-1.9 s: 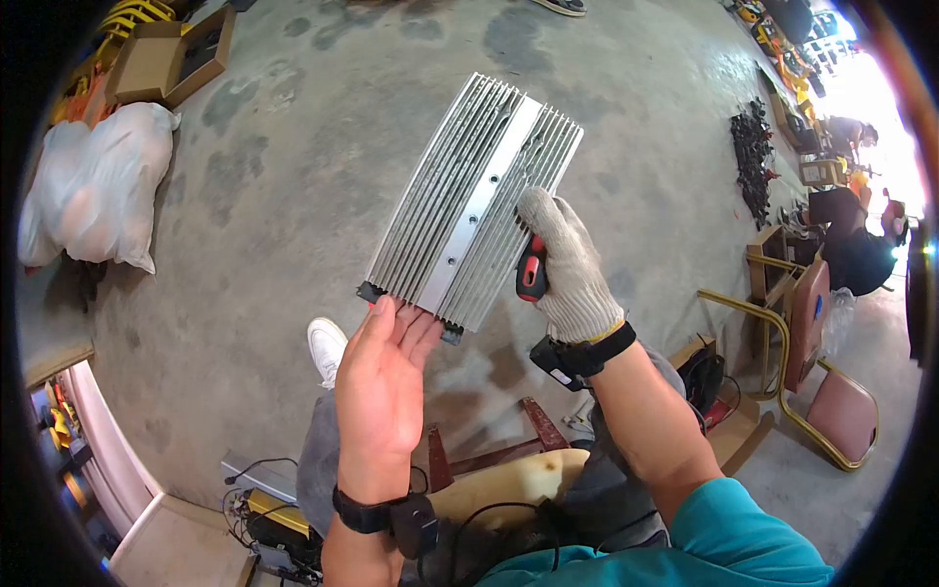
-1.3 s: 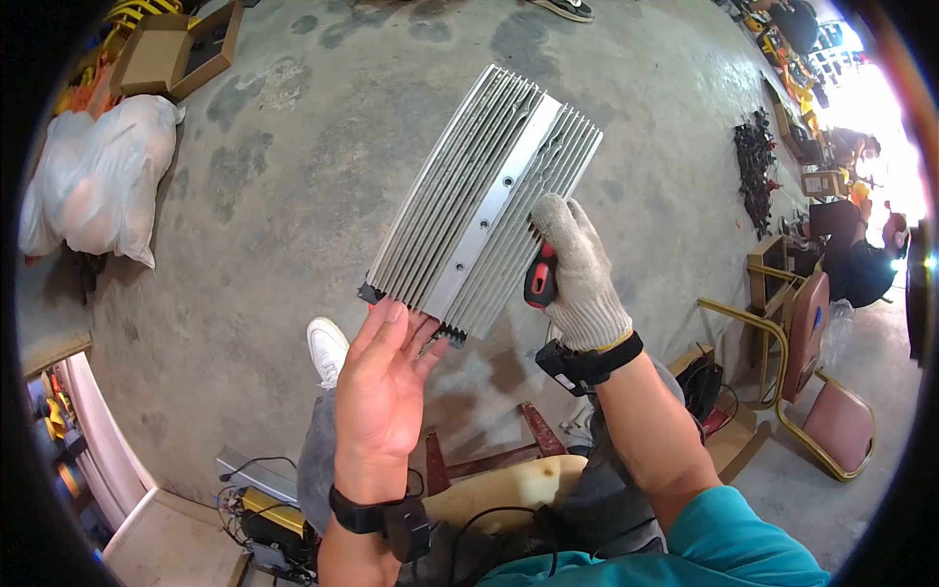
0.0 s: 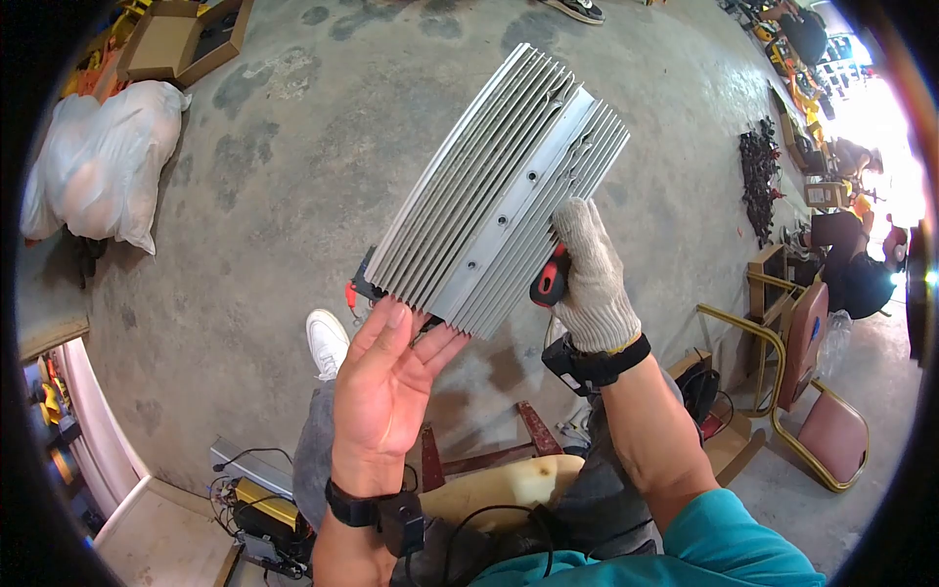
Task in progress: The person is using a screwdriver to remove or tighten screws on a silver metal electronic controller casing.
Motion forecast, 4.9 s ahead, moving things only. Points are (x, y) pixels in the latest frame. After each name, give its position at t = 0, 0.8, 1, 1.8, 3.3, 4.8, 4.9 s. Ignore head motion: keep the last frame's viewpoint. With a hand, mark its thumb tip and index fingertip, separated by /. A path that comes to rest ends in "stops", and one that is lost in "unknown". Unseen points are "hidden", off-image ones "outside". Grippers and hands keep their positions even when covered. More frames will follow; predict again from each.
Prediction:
silver finned metal controller casing: (502, 198) (489, 209) (484, 211) (472, 220) (342, 218) (327, 235) (324, 237)
black and red screwdriver: (552, 274) (540, 282) (537, 284) (527, 289) (522, 339) (495, 328) (496, 329)
left hand: (386, 309)/(410, 290) (429, 310)/(424, 276) (428, 312)/(417, 273) (420, 309)/(411, 276) (299, 308)/(294, 284) (285, 313)/(284, 293) (283, 314)/(281, 294)
right hand: (566, 204)/(541, 186) (553, 205)/(531, 198) (547, 208)/(526, 203) (531, 215)/(516, 214) (508, 339)/(511, 343) (491, 338)/(493, 328) (492, 341)/(495, 330)

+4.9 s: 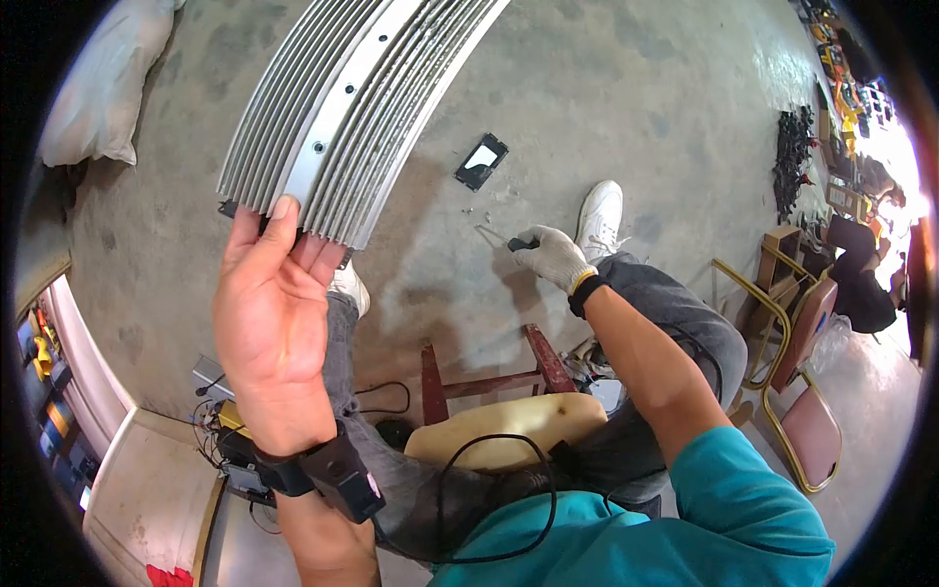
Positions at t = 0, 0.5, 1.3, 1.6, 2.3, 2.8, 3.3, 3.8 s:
silver finned metal controller casing: (346, 97) (337, 103) (341, 107) (359, 106) (437, 116) (413, 128) (424, 129) (414, 130)
black and red screwdriver: (519, 244) (514, 244) (513, 243) (564, 241) (767, 359) (714, 364) (651, 358) (454, 483)
small metal screw: hidden hidden hidden (495, 207) (321, 273) (288, 288) (276, 302) (214, 368)
left hand: (274, 204)/(274, 176) (265, 209)/(266, 173) (264, 213)/(265, 176) (279, 207)/(279, 164) (337, 228)/(344, 175) (342, 236)/(343, 179) (352, 230)/(354, 174) (353, 227)/(355, 171)
right hand: (515, 257)/(518, 244) (507, 257)/(514, 243) (502, 249)/(513, 245) (554, 251)/(558, 239) (815, 441)/(840, 309) (785, 455)/(801, 309) (777, 454)/(773, 383) unknown

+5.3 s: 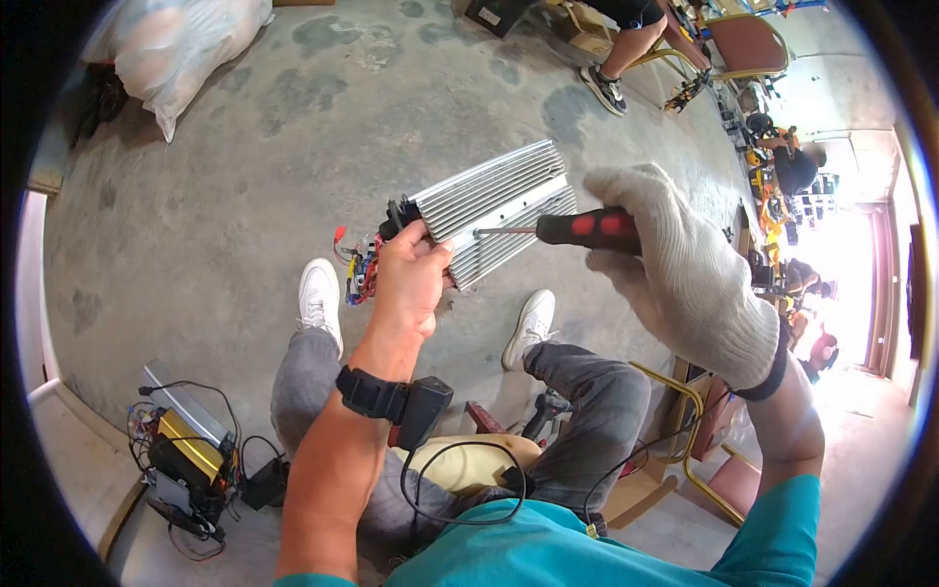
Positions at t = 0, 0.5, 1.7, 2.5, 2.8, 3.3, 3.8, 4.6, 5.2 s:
silver finned metal controller casing: (491, 210) (490, 210) (486, 208) (486, 207) (485, 207) (485, 207) (484, 209) (484, 214) (501, 244)
black and red screwdriver: (560, 229) (562, 230) (554, 229) (551, 223) (551, 223) (554, 219) (550, 224) (643, 160) (600, 229)
small metal screw: (477, 232) (477, 233) (470, 231) (472, 230) (472, 230) (476, 228) (473, 230) (468, 233) (478, 257)
right hand: (595, 265)/(593, 186) (607, 251)/(610, 169) (598, 257)/(594, 168) (602, 238)/(610, 160) (599, 238)/(606, 161) (584, 243)/(587, 165) (592, 235)/(600, 164) (688, 171)/(663, 167) (580, 224)/(562, 220)

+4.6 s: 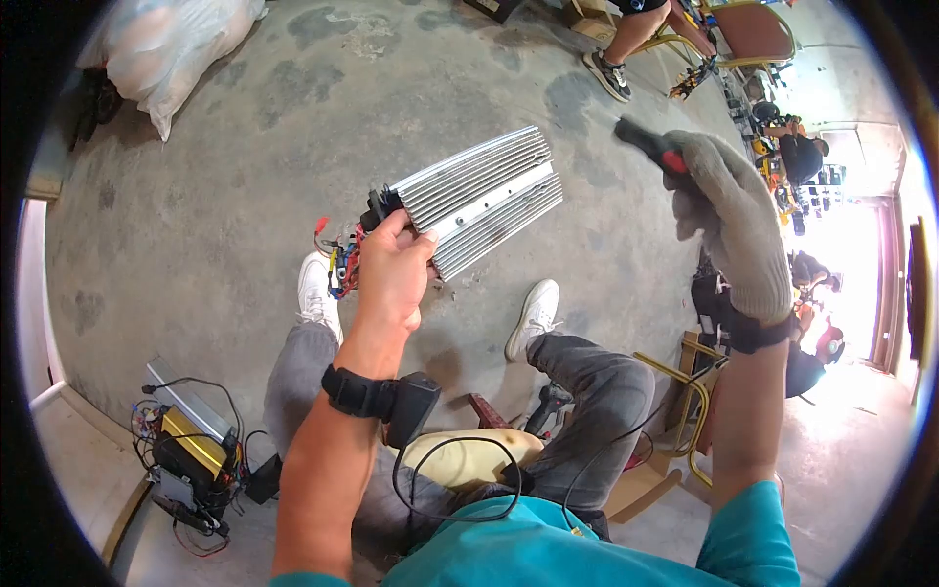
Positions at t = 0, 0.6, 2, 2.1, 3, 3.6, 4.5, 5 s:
silver finned metal controller casing: (475, 201) (496, 232) (492, 237) (490, 238) (500, 222) (494, 191) (372, 173) (400, 188)
black and red screwdriver: (643, 139) (601, 216) (578, 253) (574, 255) (587, 245) (588, 242) (489, 320) (487, 316)
small metal screw: (459, 222) (471, 247) (449, 222) (446, 223) (458, 203) (459, 165) (319, 122) (354, 126)
left hand: (430, 230)/(435, 212) (440, 250)/(446, 227) (434, 215)/(436, 188) (433, 217)/(435, 187) (462, 216)/(473, 220) (473, 191)/(462, 178) (336, 145)/(330, 139) (361, 150)/(360, 142)
right hand: (692, 150)/(665, 148) (580, 211)/(562, 207) (551, 257)/(537, 254) (548, 257)/(534, 253) (559, 243)/(547, 232) (565, 237)/(545, 217) (484, 328)/(482, 325) (483, 319)/(484, 323)

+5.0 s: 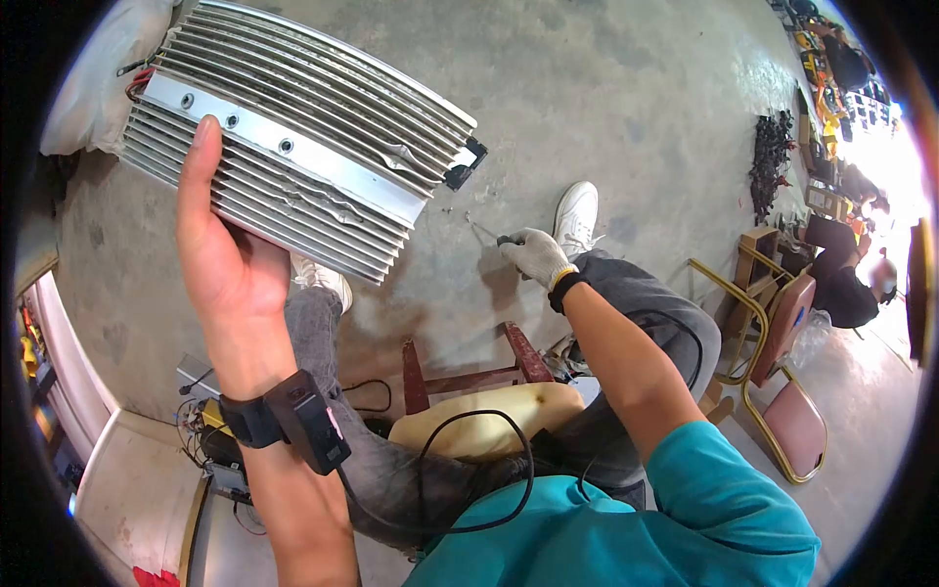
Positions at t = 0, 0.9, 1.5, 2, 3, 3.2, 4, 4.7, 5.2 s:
silver finned metal controller casing: (293, 141) (304, 143) (302, 134) (264, 117) (283, 121) (288, 118) (275, 124) (272, 126) (259, 138)
black and red screwdriver: (508, 242) (511, 241) (565, 242) (571, 264) (586, 324) (542, 325) (519, 315) (617, 359) hidden
small metal screw: hidden hidden (437, 174) (398, 127) (339, 139) (295, 155) (293, 147) (314, 148) (61, 385)
left hand: (197, 131)/(221, 106) (205, 124)/(236, 104) (183, 137)/(247, 77) (160, 150)/(237, 59) (190, 137)/(253, 102) (213, 137)/(256, 101) (202, 138)/(256, 101) (202, 135)/(255, 101) (220, 144)/(250, 113)
right hand: (502, 249)/(506, 250) (508, 246)/(513, 246) (592, 266)/(559, 239) (624, 294)/(568, 245) (653, 387)/(584, 306) (605, 386)/(533, 305) (569, 374)/(514, 291) (671, 474)/(673, 342) unknown

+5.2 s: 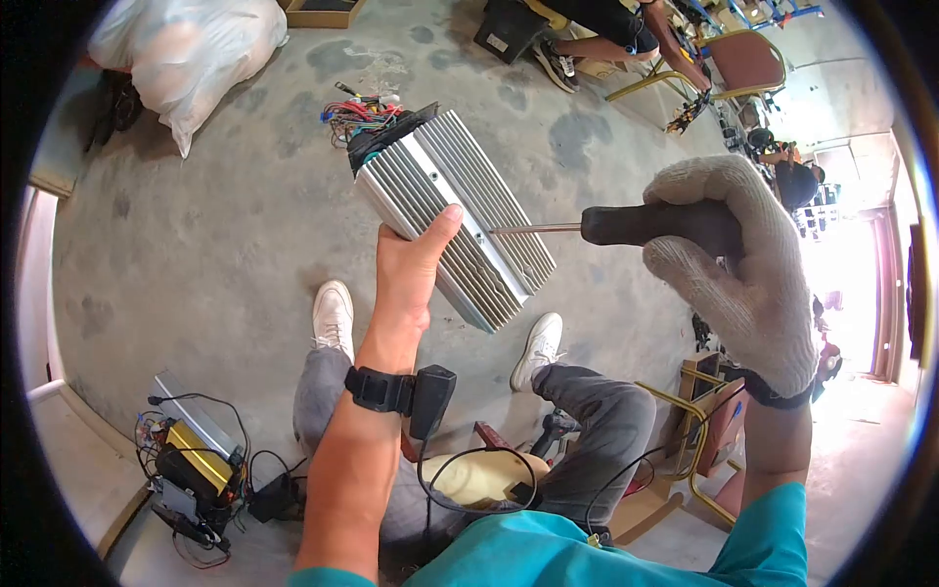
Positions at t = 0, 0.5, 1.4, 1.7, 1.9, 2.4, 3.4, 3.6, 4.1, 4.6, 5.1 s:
black and red screwdriver: (616, 225) (578, 224) (565, 246) (572, 239) (572, 234) (582, 239) stops
small metal screw: (481, 235) (469, 240) (473, 243) (479, 243) (491, 236) (512, 237) (508, 236) (505, 240) (499, 237) (493, 238) (492, 240)
right hand: (658, 254)/(671, 196) (625, 248)/(628, 189) (624, 294)/(614, 246) (632, 271)/(624, 200) (625, 273)/(615, 187) (622, 273)/(619, 190) (615, 292)/(615, 199) (617, 280)/(628, 185) (619, 292)/(625, 193) (620, 283)/(627, 185) (620, 278)/(634, 175)

